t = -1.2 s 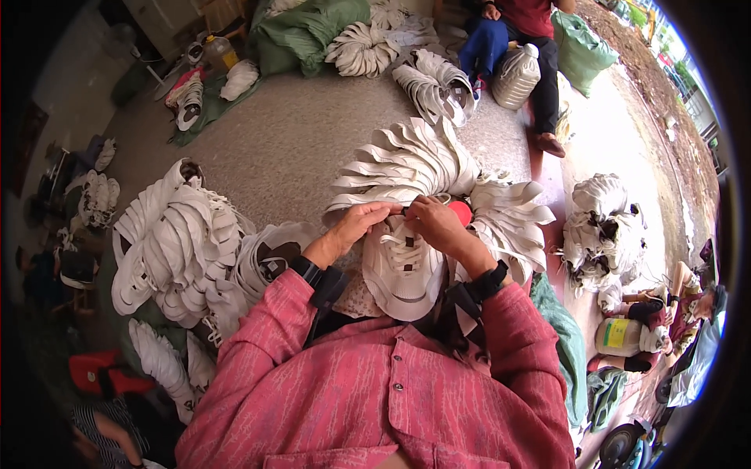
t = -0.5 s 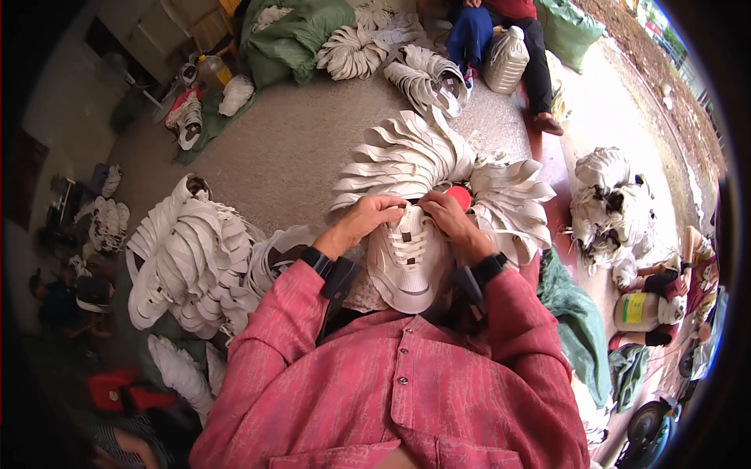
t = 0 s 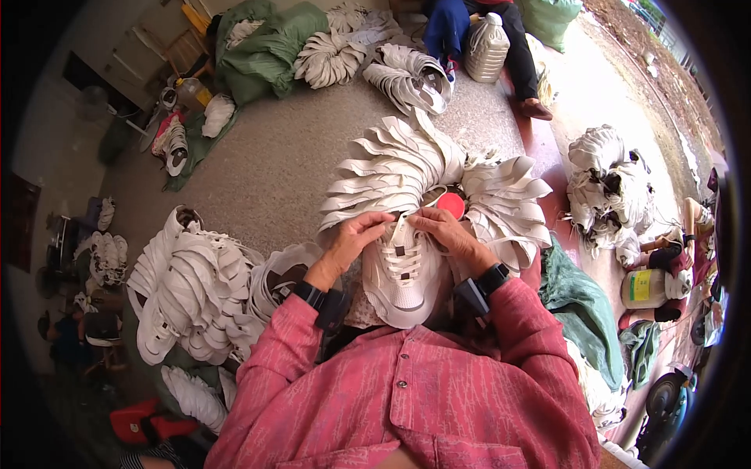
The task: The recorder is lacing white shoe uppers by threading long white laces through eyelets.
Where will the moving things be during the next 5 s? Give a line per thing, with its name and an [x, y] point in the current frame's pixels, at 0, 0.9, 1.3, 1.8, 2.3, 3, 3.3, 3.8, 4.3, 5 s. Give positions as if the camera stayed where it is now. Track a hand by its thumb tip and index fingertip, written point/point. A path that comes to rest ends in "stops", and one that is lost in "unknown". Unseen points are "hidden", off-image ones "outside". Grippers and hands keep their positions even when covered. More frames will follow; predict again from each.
left hand: [386, 230]/[393, 221] [398, 237]/[394, 236] [382, 215]/[391, 218] [391, 221]/[395, 227] [392, 223]/[393, 223] [390, 222]/[399, 215] [401, 224]/[409, 215] [407, 210]/[411, 217] [384, 199]/[395, 211] [431, 183]/[436, 205]
right hand: [412, 220]/[410, 229] [376, 198]/[370, 193] [423, 249]/[422, 243] [423, 250]/[425, 244] [424, 238]/[427, 231] [431, 216]/[428, 213] [418, 211]/[421, 211] [437, 206]/[429, 197] [433, 233]/[413, 219] [396, 255]/[388, 240]

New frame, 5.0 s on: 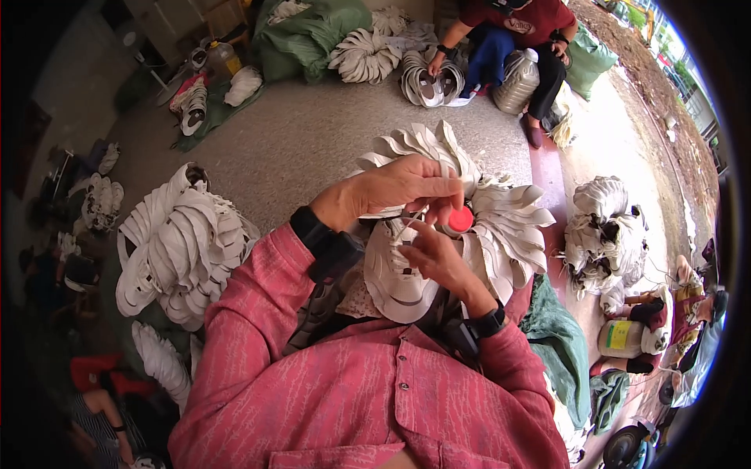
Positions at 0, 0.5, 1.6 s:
left hand: [457, 187]/[456, 208] [329, 174]/[346, 186] [416, 136]/[416, 164]
right hand: [403, 251]/[397, 236] [487, 197]/[478, 196] [447, 199]/[443, 187]

